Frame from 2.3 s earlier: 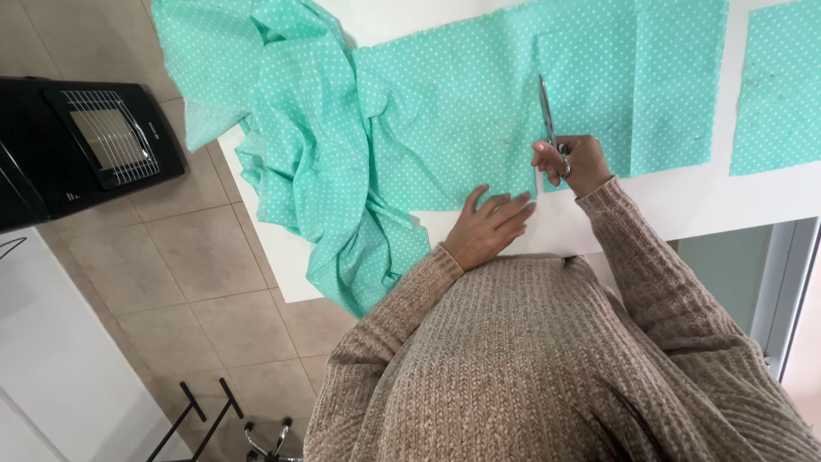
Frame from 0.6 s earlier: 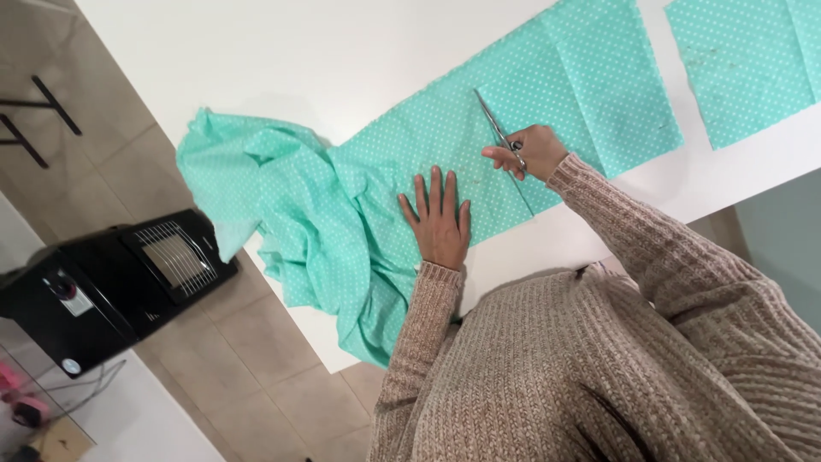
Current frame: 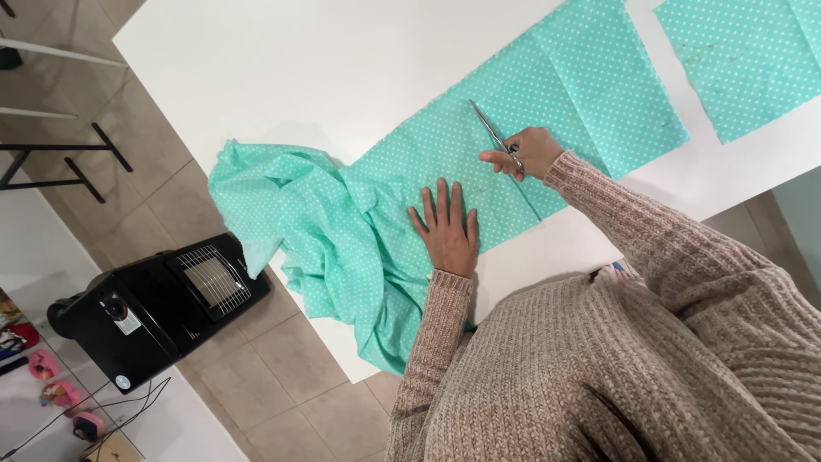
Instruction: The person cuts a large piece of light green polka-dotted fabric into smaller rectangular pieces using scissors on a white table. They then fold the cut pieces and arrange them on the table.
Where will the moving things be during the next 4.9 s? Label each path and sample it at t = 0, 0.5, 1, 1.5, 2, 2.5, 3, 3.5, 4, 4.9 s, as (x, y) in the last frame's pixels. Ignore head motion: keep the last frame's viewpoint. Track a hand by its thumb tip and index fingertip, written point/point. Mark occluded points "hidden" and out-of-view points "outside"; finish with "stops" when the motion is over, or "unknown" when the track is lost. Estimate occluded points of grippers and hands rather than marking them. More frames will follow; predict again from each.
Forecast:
metal scissors: (500, 142) (522, 154) (598, 67) (540, 60) (548, 54) (549, 51) (546, 56) (539, 62) (537, 62) (514, 79)
left hand: (474, 207)/(458, 181) (474, 204)/(457, 179) (486, 187)/(453, 162) (479, 173)/(442, 165) (486, 165)/(451, 155) stops
right hand: (484, 160)/(499, 169) (508, 171)/(521, 180) (621, 96)/(609, 83) (559, 81)/(561, 74) (577, 67)/(566, 59) (577, 67)/(567, 61) (571, 71)/(553, 63) (562, 82)/(550, 68) (559, 79)/(547, 68) (534, 97)/(530, 78)

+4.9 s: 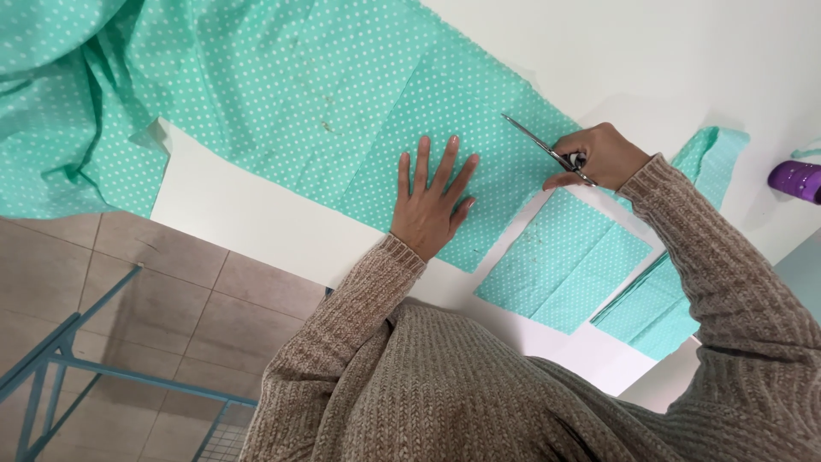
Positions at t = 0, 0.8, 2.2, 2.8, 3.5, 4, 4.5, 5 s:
metal scissors: (554, 154) (548, 145) (519, 126) (511, 118) (515, 119) (511, 116) (499, 118) (499, 116)
left hand: (474, 193)/(479, 155) (474, 194)/(479, 155) (475, 196)/(480, 157) (477, 197)/(482, 158) (473, 175)/(471, 132) (462, 149)/(456, 105) stops
right hand: (548, 186)/(559, 169) (541, 178)/(555, 165) (511, 164)/(532, 145) (502, 155)/(510, 137) (507, 154)/(518, 139) (500, 154)/(513, 138) (490, 155)/(499, 140) (488, 154)/(500, 139)

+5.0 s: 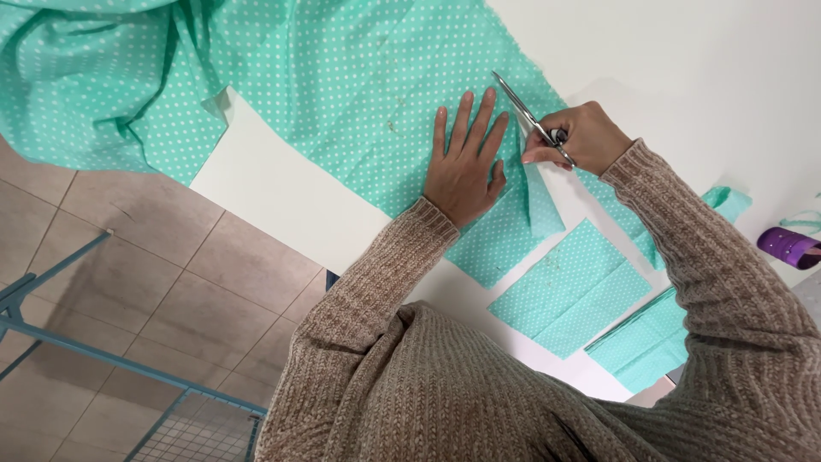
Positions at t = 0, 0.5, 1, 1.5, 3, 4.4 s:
metal scissors: (538, 126) (541, 124) (555, 132) (641, 239) (358, 287) (358, 287)
green polka-dot fabric rectangle: (482, 180) (482, 180) (482, 180) (467, 202) (387, 136) (440, 194)
left hand: (499, 154)/(507, 109) (501, 155)/(510, 110) (505, 158)/(517, 114) (451, 171)/(435, 126) (360, 210)/(364, 202) (378, 179)/(395, 108)
right hand: (524, 161)/(537, 149) (525, 154)/(540, 143) (534, 162)/(546, 143) (569, 217)/(586, 209) (430, 252)/(408, 236) (459, 217)/(482, 208)

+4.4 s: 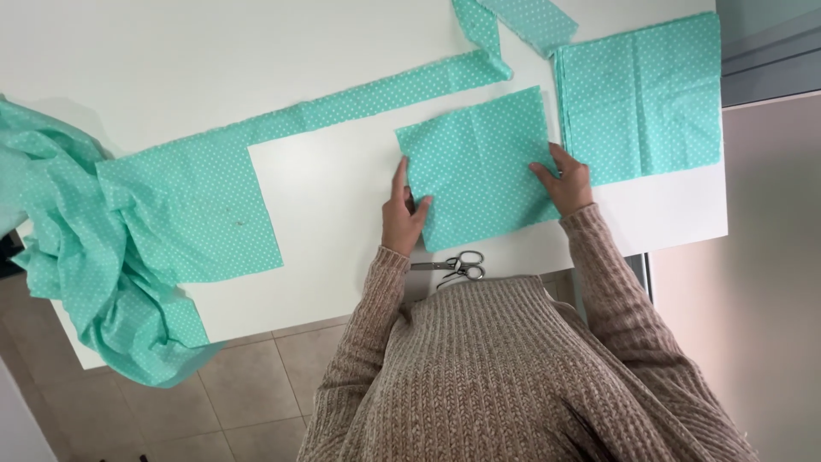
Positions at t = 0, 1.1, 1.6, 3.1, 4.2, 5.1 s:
metal scissors: (452, 266) (452, 266) (452, 266) (452, 266) (452, 266) (483, 229)
green polka-dot fabric rectangle: (481, 167) (491, 170) (588, 85) (567, 110) (415, 171) (231, 356)
left hand: (432, 192)/(403, 151) (434, 166)/(426, 164) (501, 99)/(506, 80) (498, 198)/(485, 165) (357, 193)/(359, 182) (299, 333)/(286, 322)
right hand: (533, 167)/(547, 145) (527, 199)/(536, 195) (639, 130)/(655, 112) (502, 194)/(505, 184) (501, 238)/(493, 229) (506, 214)/(514, 211)

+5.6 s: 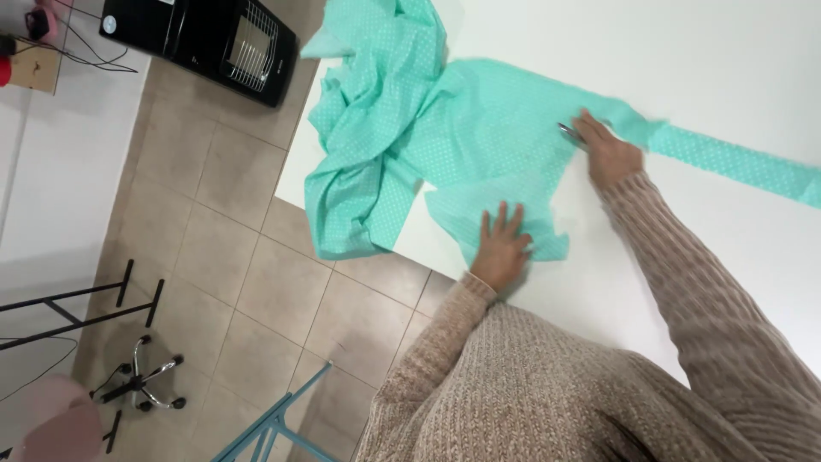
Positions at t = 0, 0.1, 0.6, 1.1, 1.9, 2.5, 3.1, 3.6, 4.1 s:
metal scissors: (573, 135) (605, 139) (661, 242) outside (600, 243) (656, 219) (769, 143) (633, 251) (613, 288)
large green polka-dot fabric: (436, 135) (448, 138) (534, 162) (540, 164) (498, 131) (505, 141) (510, 136) (492, 152) (483, 179)
green polka-dot fabric rectangle: (494, 216) (520, 219) (608, 226) (789, 297) outside stops
left hand: (532, 251)/(530, 240) (555, 262)/(556, 247) (577, 240)/(591, 228) (518, 171)/(485, 115) (343, 46)/(325, 26) (516, 191)/(508, 146) (516, 181)/(494, 135) (498, 272)/(505, 245) (514, 262)/(517, 251)
right hand: (596, 139)/(575, 118) (625, 138)/(605, 123) (642, 276)/(625, 214) (812, 309)/(820, 309) (609, 236)/(598, 213) (667, 222)/(668, 191) (778, 160)/(772, 151) (651, 241)/(641, 210) (620, 284)/(622, 249)

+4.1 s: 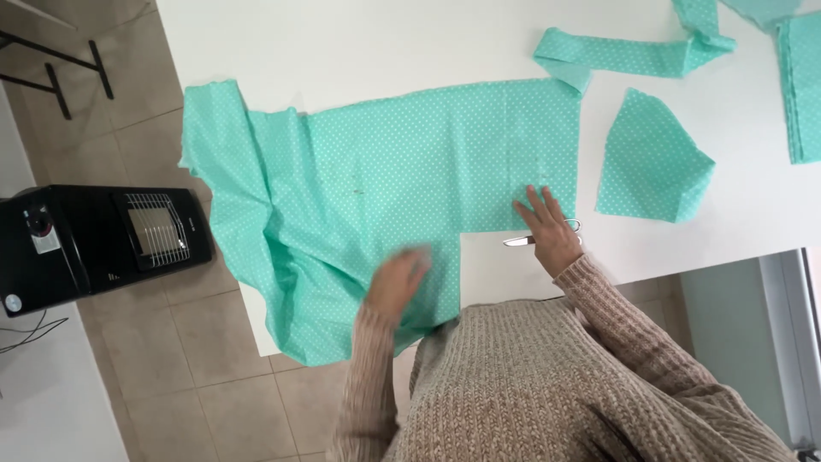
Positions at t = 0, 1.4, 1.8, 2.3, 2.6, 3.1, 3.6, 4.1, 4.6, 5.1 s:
metal scissors: (527, 240) (727, 132) (664, 247) (638, 243) (575, 183) (564, 206) (558, 212) (558, 211) (556, 176) (549, 143)
large green polka-dot fabric: (366, 205) (305, 213) stops
green polka-dot fabric rectangle: (650, 160) (650, 160) (634, 175) (636, 181) (483, 152) (469, 169) stops
left hand: (428, 267)/(428, 253) (435, 178)/(423, 146) (595, 207)/(579, 178) (587, 191)/(606, 143) (425, 189)/(422, 148) (422, 208)/(423, 187) (421, 213)/(414, 185) (417, 211)/(399, 176) (419, 194)/(396, 160) (416, 173)/(397, 143)
right hand: (533, 231)/(516, 202) (699, 139)/(717, 139) (639, 235)/(647, 236) (678, 230)/(631, 237) (540, 190)/(552, 166) (536, 213)/(549, 210) (535, 222)/(547, 220) (538, 224)/(548, 222) (531, 181)/(543, 179) (534, 146)/(540, 146)

